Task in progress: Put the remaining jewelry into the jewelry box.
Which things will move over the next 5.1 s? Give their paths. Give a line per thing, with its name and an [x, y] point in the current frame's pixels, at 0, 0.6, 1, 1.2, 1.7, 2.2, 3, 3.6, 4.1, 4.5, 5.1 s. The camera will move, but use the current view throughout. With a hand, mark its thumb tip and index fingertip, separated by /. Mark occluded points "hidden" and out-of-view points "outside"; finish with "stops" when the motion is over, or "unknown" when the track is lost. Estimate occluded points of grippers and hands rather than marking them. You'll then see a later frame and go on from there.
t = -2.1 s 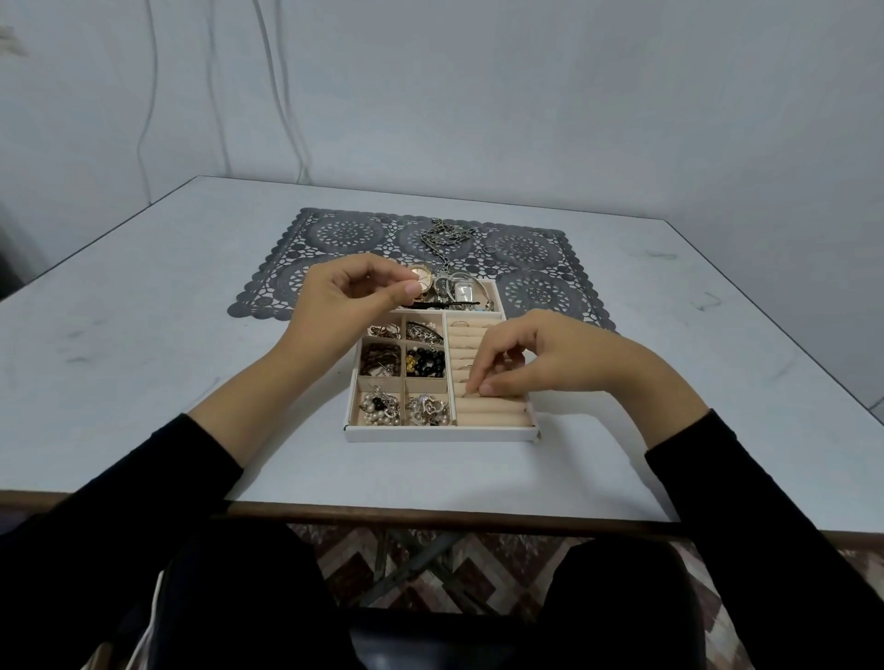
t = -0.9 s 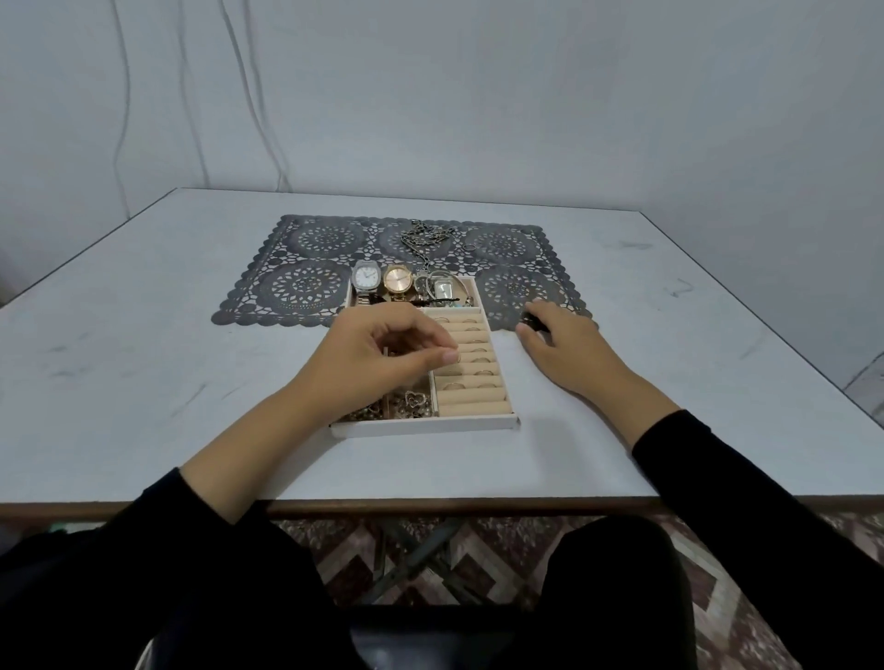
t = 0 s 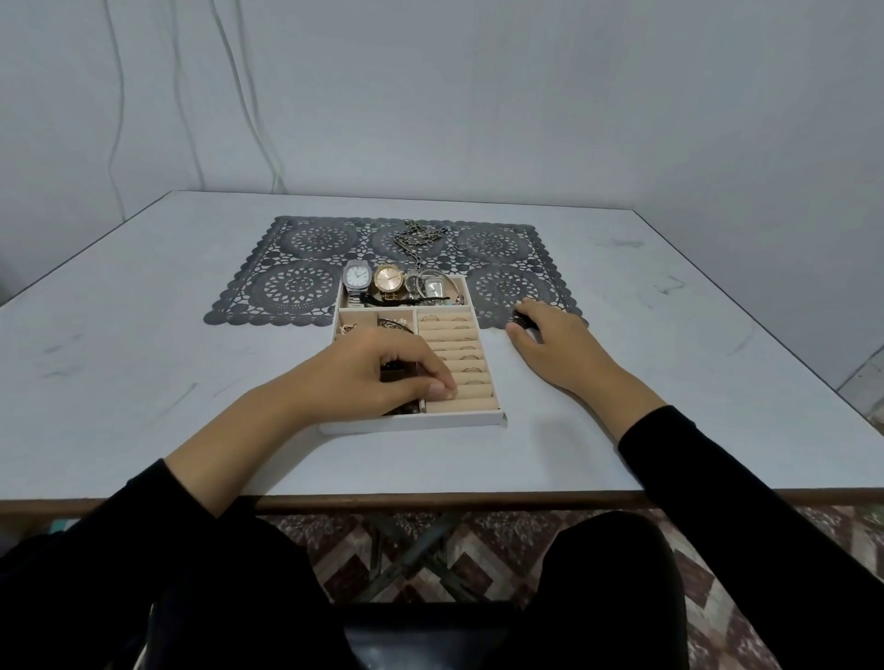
thin metal ring: hidden hidden hidden hidden hidden hidden [449, 239] [456, 241] [459, 236] [468, 240] [468, 274]
left hand: [447, 386]/[452, 383] [442, 394]/[452, 388] [449, 399]/[458, 391] [448, 397]/[457, 387] [386, 269]/[400, 260] [352, 247]/[363, 239] [395, 245]/[400, 228] [396, 242]/[395, 231] [374, 252]/[379, 240] [349, 270]/[352, 255] [307, 305]/[309, 288]
right hand: [512, 321]/[518, 327] [513, 320]/[516, 323] [513, 322]/[519, 327] [514, 323]/[517, 325] [507, 294]/[511, 276] [467, 260]/[468, 248] [448, 238]/[449, 238] [456, 242]/[459, 238] [462, 239]/[457, 234] [471, 245]/[468, 236] [471, 284]/[468, 273]

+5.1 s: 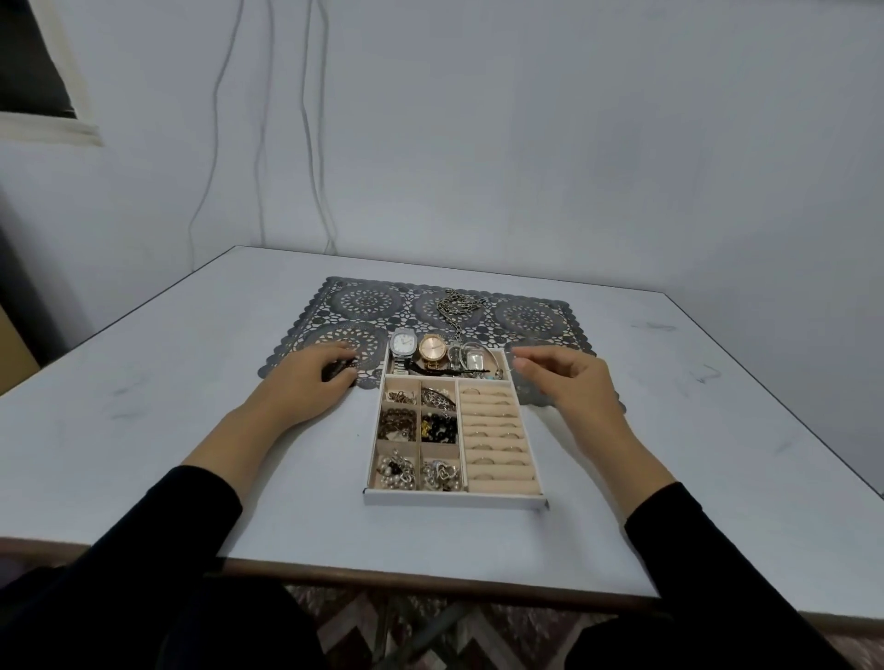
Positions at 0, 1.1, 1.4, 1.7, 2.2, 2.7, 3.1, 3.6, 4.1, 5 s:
thin metal ring: [514, 355] [515, 468] [517, 470] [515, 472] [514, 475] [520, 489] stops
left hand: [354, 367]/[356, 350] [352, 372]/[354, 353] [351, 372]/[355, 355] [351, 372]/[357, 355] [351, 372]/[357, 355] [360, 364]/[364, 347] [383, 331]/[383, 317] [420, 311]/[422, 295] [436, 311]/[450, 298] [427, 308]/[440, 300]
right hand: [517, 365]/[514, 354] [523, 476]/[516, 469] [525, 474]/[512, 467] [522, 476]/[510, 468] [522, 482]/[511, 475] [514, 388]/[505, 382] [508, 337]/[507, 325] [474, 311]/[470, 297] [455, 320]/[452, 310] [480, 308]/[460, 303]

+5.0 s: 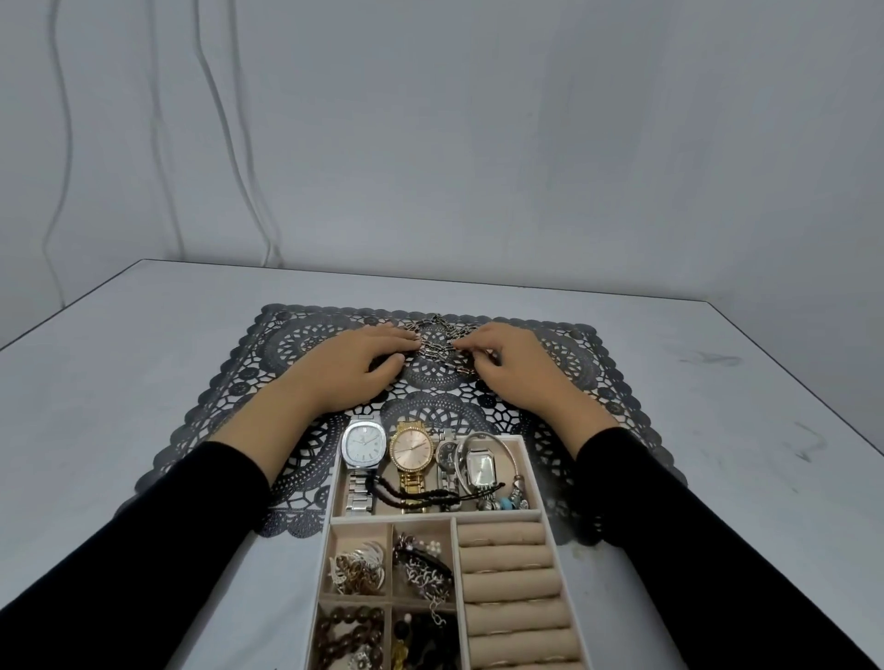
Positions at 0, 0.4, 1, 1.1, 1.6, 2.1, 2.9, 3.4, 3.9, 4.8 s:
silver chain necklace: [441, 348] [439, 346] [449, 349] [448, 348] [448, 352] [444, 356] [435, 357] [433, 359] stops
left hand: [403, 355]/[423, 338] [395, 356]/[422, 346] [387, 353]/[410, 347] [385, 355]/[409, 351] [389, 355]/[412, 335] [378, 352]/[399, 343] [355, 348]/[367, 342] [352, 351]/[362, 342] [341, 349]/[354, 347] [341, 349]/[352, 345]
right hand: [479, 351]/[450, 342] [483, 349]/[452, 337] [497, 354]/[489, 351] [501, 352]/[491, 347] [496, 362]/[489, 361] [506, 344]/[500, 345] [516, 369]/[504, 366] [504, 369]/[496, 363] [526, 370]/[513, 362] [499, 371]/[496, 375]

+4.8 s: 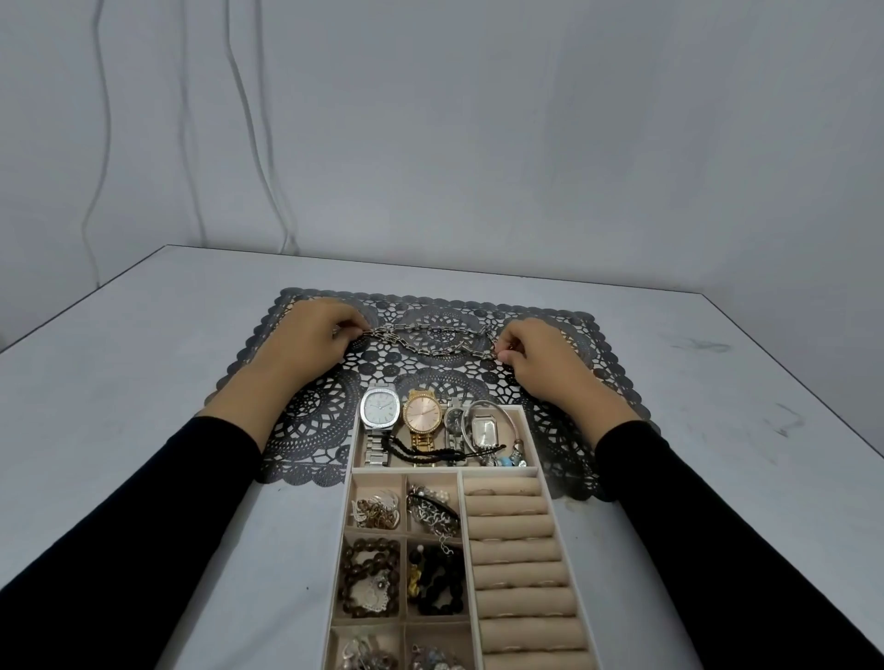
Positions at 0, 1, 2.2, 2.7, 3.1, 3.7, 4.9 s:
silver chain necklace: [435, 341] [450, 342] [452, 458] [453, 457] [452, 453] [449, 456] [445, 456]
left hand: [355, 328]/[365, 325] [323, 318]/[332, 317] [369, 389]/[381, 379] [385, 413]/[396, 399] [381, 438]/[398, 430] [382, 448]/[392, 430] [348, 460]/[366, 403]
right hand: [501, 351]/[498, 355] [572, 318]/[576, 311] [530, 383]/[536, 373] [515, 410]/[516, 399] [511, 435]/[507, 422] [512, 448]/[499, 428] [547, 472]/[531, 428]

